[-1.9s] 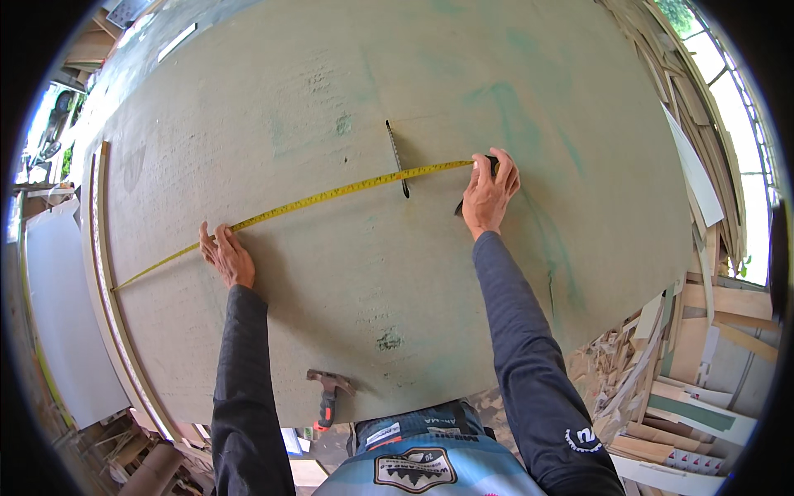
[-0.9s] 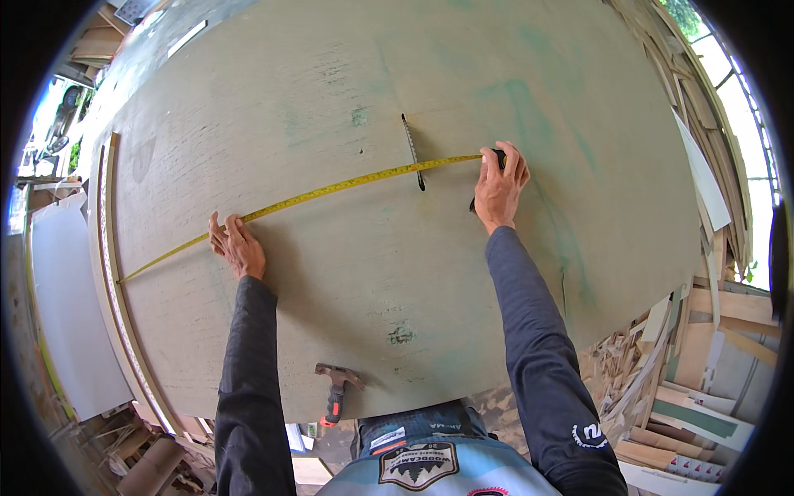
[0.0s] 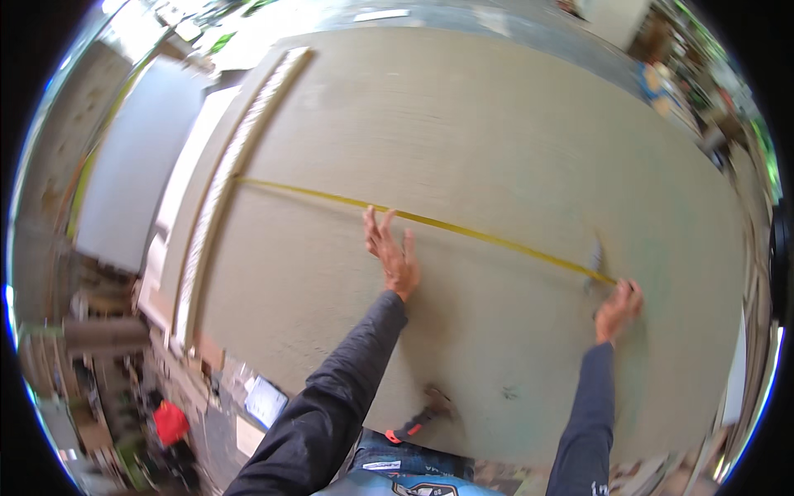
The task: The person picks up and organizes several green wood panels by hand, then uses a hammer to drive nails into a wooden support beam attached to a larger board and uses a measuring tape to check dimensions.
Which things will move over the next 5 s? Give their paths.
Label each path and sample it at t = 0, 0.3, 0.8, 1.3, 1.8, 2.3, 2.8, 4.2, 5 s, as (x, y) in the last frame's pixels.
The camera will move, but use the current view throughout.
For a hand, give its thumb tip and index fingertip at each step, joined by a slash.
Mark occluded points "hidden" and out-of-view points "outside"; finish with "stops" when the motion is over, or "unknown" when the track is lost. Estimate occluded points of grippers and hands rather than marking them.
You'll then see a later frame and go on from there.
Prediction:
left hand: (404, 232)/(388, 212) (230, 276)/(215, 275) (196, 287)/(186, 289) (195, 280)/(186, 284) (196, 279)/(188, 286) (199, 275)/(189, 284) (199, 275)/(189, 285) (342, 223)/(330, 203) (387, 214)/(389, 207)

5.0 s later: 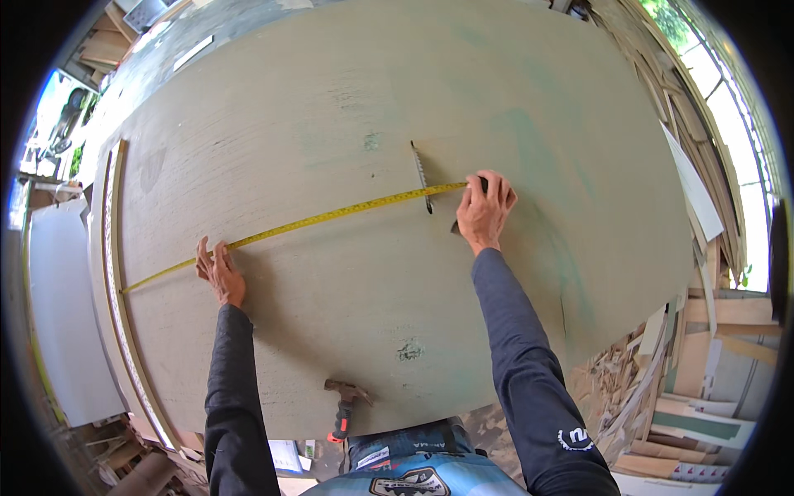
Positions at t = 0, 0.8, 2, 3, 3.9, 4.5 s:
black tape measure with yellow blade: (480, 187) (477, 188) (475, 188) (469, 194) (284, 494) (232, 479)
left hand: (223, 251)/(223, 244) (217, 252)/(217, 246) (214, 252)/(213, 243) (227, 253)/(228, 242) (291, 481)/(281, 473) (221, 461)/(226, 454)
right hand: (471, 190)/(471, 182) (466, 193)/(468, 186) (465, 192)/(466, 186) (460, 197)/(458, 185) (290, 478)/(282, 472) (227, 484)/(221, 471)

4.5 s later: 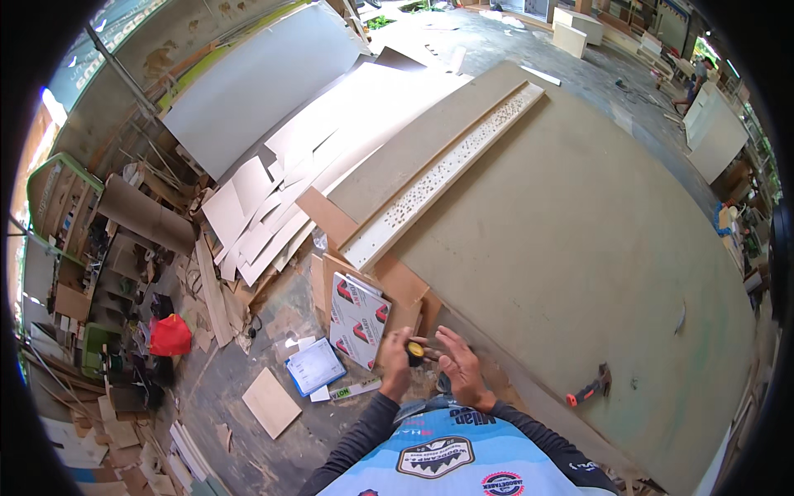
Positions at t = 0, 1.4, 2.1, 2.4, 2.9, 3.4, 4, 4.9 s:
black tape measure with yellow blade: (414, 353) (367, 191) stops
claw hammer with red and black handle: (592, 388) (595, 392) (537, 336) (502, 305) (463, 258) (410, 197) (408, 186) (485, 154)
left hand: (403, 329)/(406, 329) (326, 250)/(345, 246) (195, 302)/(200, 288) (176, 311)/(176, 280) (405, 237)/(375, 211) (415, 243)/(383, 209) (414, 245)/(383, 212) (451, 207)/(444, 177)
right hand: (445, 354)/(440, 339) (585, 397)/(595, 405) (530, 346)/(534, 344) (498, 322)/(501, 317) (465, 272)/(465, 279) (416, 216)/(427, 212) (409, 210)/(421, 200) (484, 172)/(493, 175)

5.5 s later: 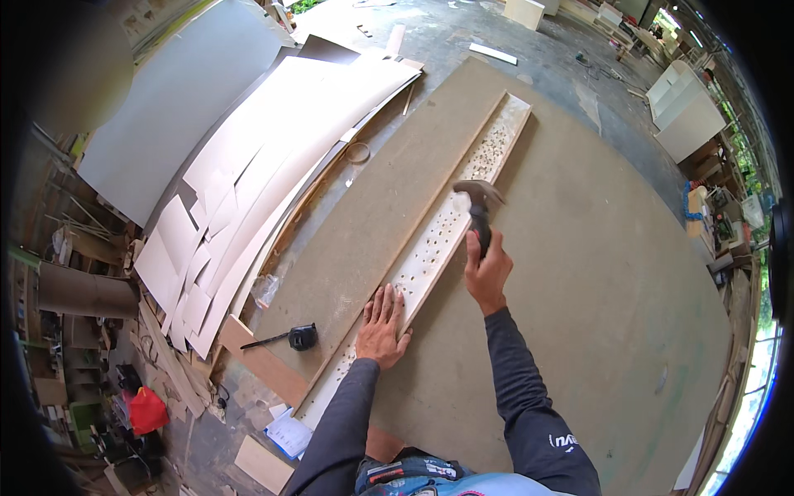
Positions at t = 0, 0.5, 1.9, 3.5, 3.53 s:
claw hammer with red and black handle: (480, 221) (472, 226) (437, 262) (342, 353) (342, 353)
left hand: (411, 332)/(400, 292) (409, 334)/(400, 293) (413, 330)/(390, 288) (308, 422)/(282, 408) (307, 427)/(282, 414)
right hand: (470, 239)/(481, 235) (470, 234)/(481, 240) (426, 276)/(441, 277) outside outside

